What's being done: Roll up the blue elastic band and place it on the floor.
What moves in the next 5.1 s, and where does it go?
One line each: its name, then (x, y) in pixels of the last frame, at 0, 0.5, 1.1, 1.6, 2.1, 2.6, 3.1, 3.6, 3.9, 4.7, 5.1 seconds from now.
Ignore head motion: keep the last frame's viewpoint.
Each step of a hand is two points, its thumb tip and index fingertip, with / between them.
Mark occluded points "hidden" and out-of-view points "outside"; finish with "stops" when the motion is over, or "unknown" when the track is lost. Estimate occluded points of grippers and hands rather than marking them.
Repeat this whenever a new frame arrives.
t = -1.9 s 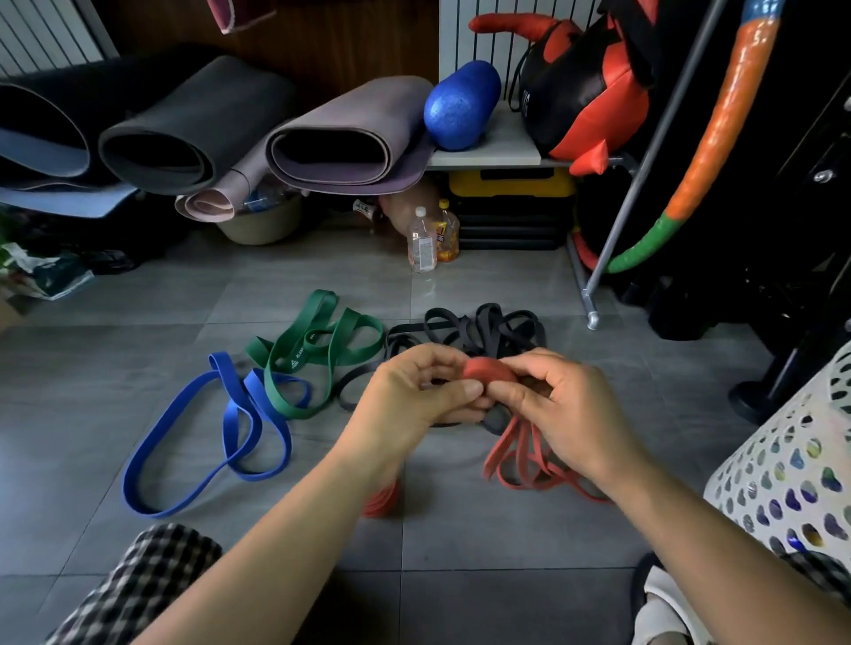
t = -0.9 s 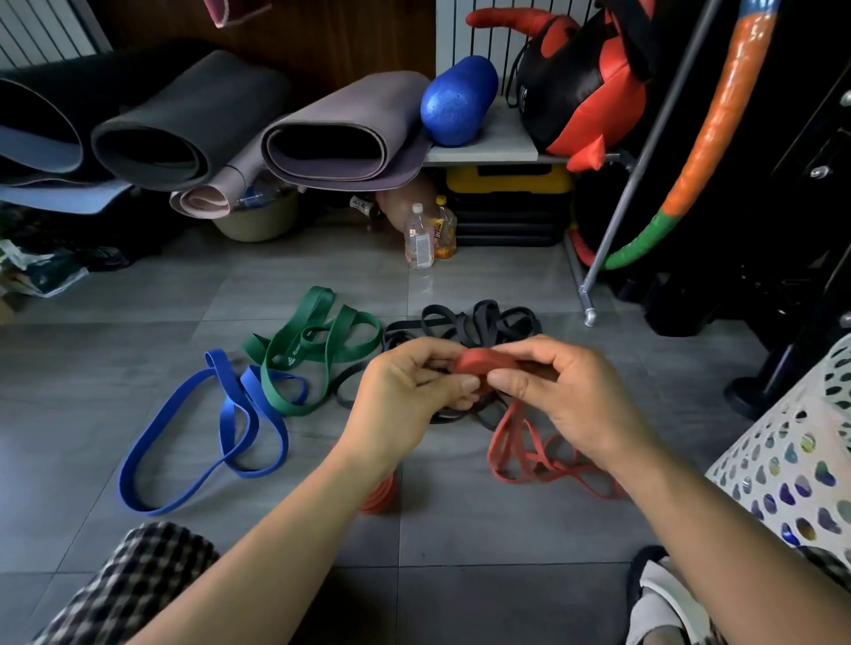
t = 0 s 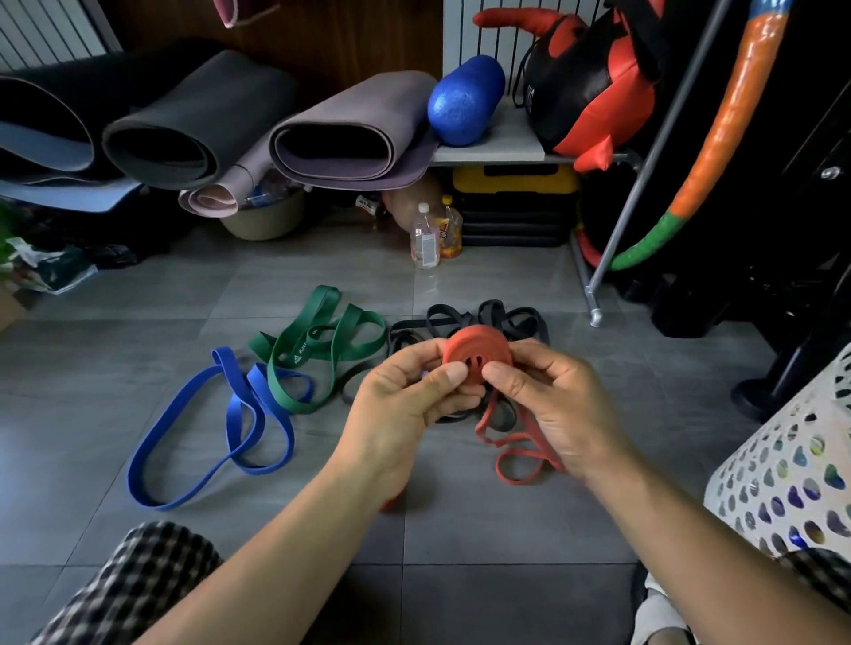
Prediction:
red elastic band: (477, 352) (479, 373) (479, 382) (481, 343) (475, 376) (481, 378) (469, 340) (464, 379) (469, 337) (468, 335) (473, 349)
left hand: (465, 369)/(468, 349) (469, 387)/(477, 359) (464, 383)/(477, 347) (460, 354)/(463, 343) (455, 369)/(462, 349) (459, 391)/(460, 362) (460, 351)/(460, 333) (454, 373)/(468, 362) (445, 334)/(443, 322) (445, 342)/(446, 318) (455, 367)/(449, 333)
right hand: (481, 372)/(472, 359) (473, 385)/(471, 367) (480, 389)/(487, 380) (487, 354)/(489, 339) (480, 379)/(475, 357) (489, 370)/(479, 355) (485, 355)/(484, 340) (473, 378)/(469, 353) (486, 356)/(485, 338) (491, 355)/(493, 331) (495, 355)/(487, 340)

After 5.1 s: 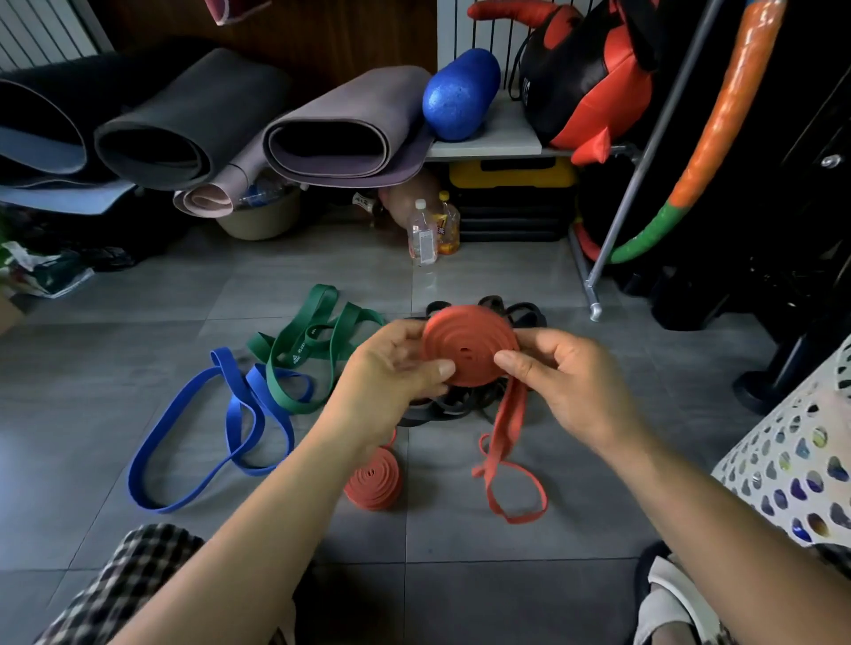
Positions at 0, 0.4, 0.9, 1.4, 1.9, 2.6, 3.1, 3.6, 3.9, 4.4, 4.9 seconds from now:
red elastic band: (469, 347) (469, 370) (471, 335) (472, 341) (471, 389) (458, 328) (468, 373) (479, 351) (474, 407) (471, 399) (421, 346)
left hand: (452, 365)/(445, 331) (453, 374)/(456, 349) (454, 344)/(452, 324) (446, 335)/(452, 316) (458, 385)/(468, 349) (429, 333)/(439, 325) (443, 361)/(446, 342) (445, 348)/(448, 332) (475, 393)/(486, 372) (457, 389)/(463, 356) (397, 329)/(405, 313)
right hand: (492, 353)/(484, 338) (480, 371)/(473, 341) (495, 335)/(489, 317) (500, 343)/(499, 318) (478, 380)/(472, 359) (490, 346)/(487, 337) (489, 362)/(479, 340) (504, 337)/(501, 321) (473, 386)/(473, 366) (482, 386)/(480, 373) (502, 426)/(494, 409)

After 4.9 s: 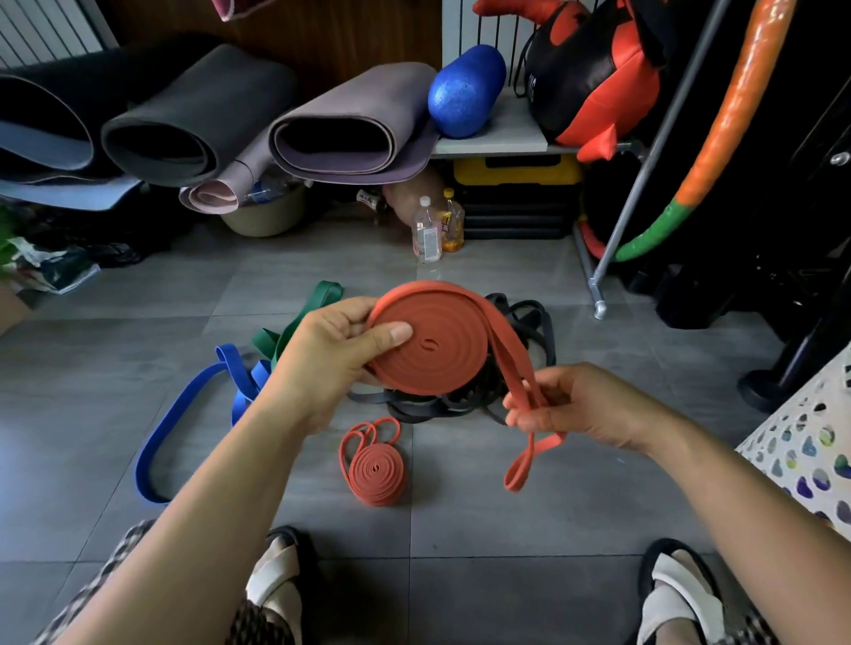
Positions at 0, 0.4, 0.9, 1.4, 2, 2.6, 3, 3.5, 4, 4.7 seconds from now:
red elastic band: (429, 342) (355, 309) (362, 320) (390, 343) (466, 410) (467, 360) (455, 325) (477, 338) (496, 377) (476, 339)
left hand: (407, 324)/(414, 308) (329, 297)/(340, 289) (340, 307)/(349, 302) (374, 325)/(381, 317) (461, 396)/(466, 384) (446, 345)/(451, 336) (432, 316)/(437, 314) (452, 341)/(463, 341) (456, 371)/(469, 359) (452, 327)/(459, 319)
right hand: (510, 422)/(502, 405) (570, 444)/(562, 441) (626, 406)/(631, 390) (675, 393)/(677, 406) (482, 389)/(472, 359) (509, 342)/(503, 330) (498, 328)/(492, 335) (516, 320)/(514, 317) (523, 340)/(511, 329) (514, 323)/(507, 338)

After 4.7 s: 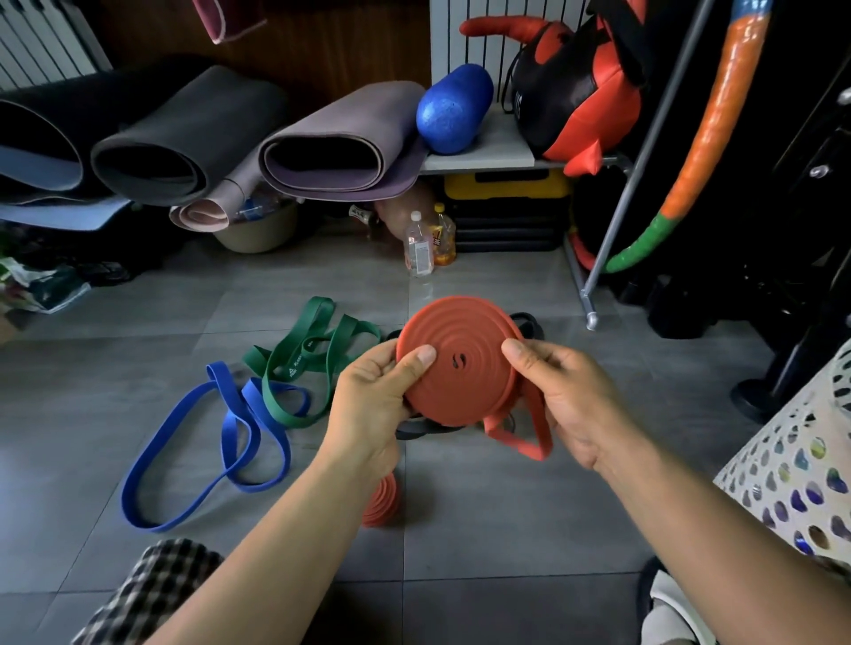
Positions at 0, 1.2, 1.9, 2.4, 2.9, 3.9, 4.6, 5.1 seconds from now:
red elastic band: (459, 360) (412, 410) (422, 425) (424, 408) (423, 379) (440, 436) (398, 534) (370, 515)
left hand: (434, 348)/(442, 340) (419, 348)/(420, 344) (449, 372)/(449, 361) (436, 351)/(436, 340) (400, 320)/(402, 320) (425, 377)/(431, 383) (364, 510)/(374, 518) (336, 524)/(338, 526)
right hand: (498, 344)/(490, 359) (538, 456)/(520, 439) (525, 479)/(513, 438) (466, 392)/(457, 387) (470, 367)/(463, 383) (465, 373)/(450, 372) (430, 493)/(419, 481) (390, 480)/(390, 478)

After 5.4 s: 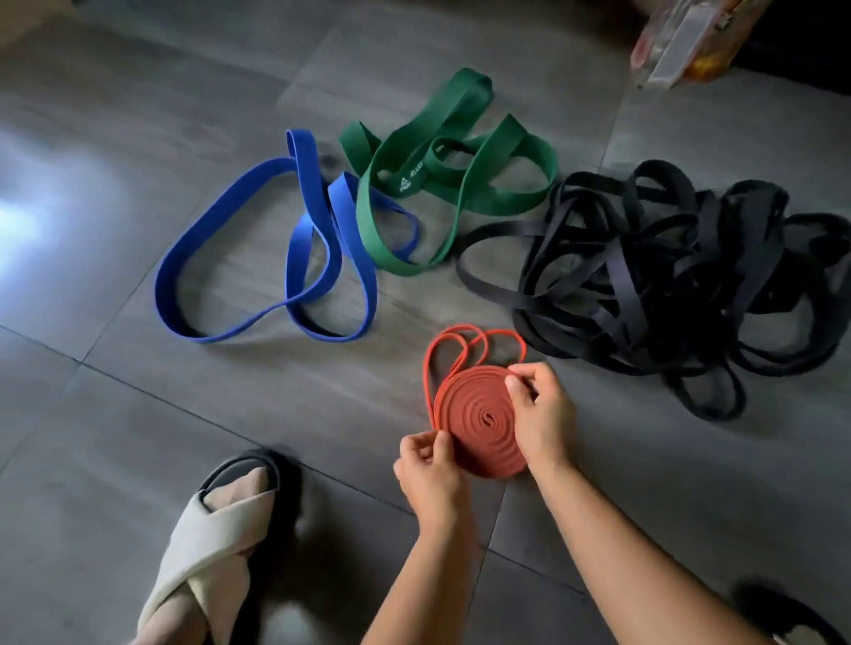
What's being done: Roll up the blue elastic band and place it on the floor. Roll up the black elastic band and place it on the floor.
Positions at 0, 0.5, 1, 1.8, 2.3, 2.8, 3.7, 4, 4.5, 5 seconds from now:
red elastic band: (484, 419) (470, 398) (469, 398) (480, 401) (483, 399) (486, 400) (486, 401) (485, 401) (477, 427) (477, 427)
left hand: (439, 429)/(442, 436) (442, 431)/(441, 432) (444, 428)/(434, 420) (443, 424)/(434, 411) (452, 424)/(435, 379) (477, 386)/(433, 361) (453, 364)/(447, 353) (432, 352)/(438, 355) (374, 356)/(345, 325) (311, 318)/(296, 326)
right hand: (511, 376)/(509, 370) (489, 362)/(486, 360) (489, 363)/(486, 349) (503, 393)/(521, 384) (497, 386)/(500, 377) (495, 390)/(500, 374) (494, 388)/(502, 370) (496, 385)/(508, 368) (517, 372)/(532, 355) (553, 399)/(555, 385)

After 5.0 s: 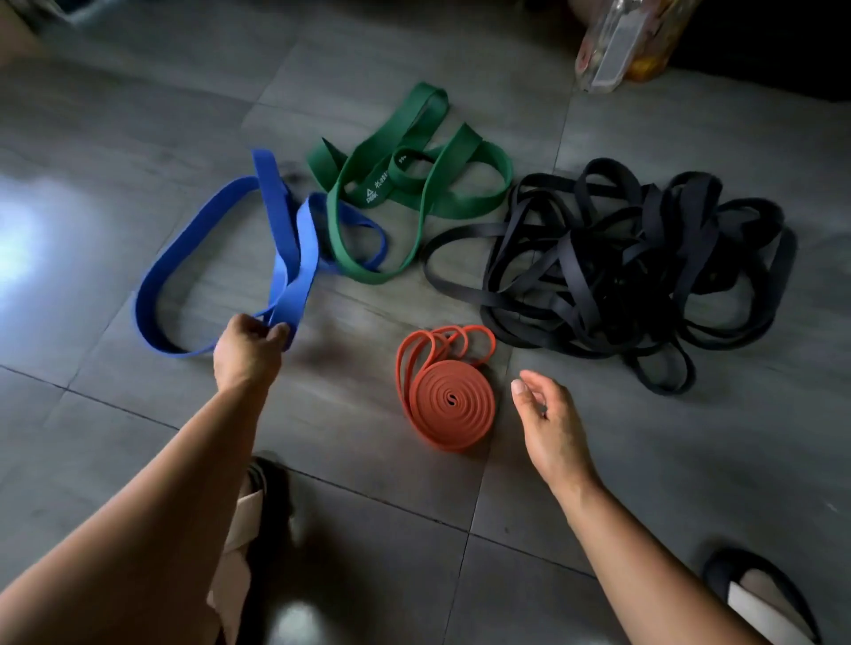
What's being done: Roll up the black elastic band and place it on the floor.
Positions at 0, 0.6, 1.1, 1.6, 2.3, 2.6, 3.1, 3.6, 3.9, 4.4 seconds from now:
blue elastic band: (279, 259) (21, 374) hidden hidden hidden hidden hidden outside hidden outside
right hand: (515, 382)/(519, 368) (343, 495)/(373, 383) unknown

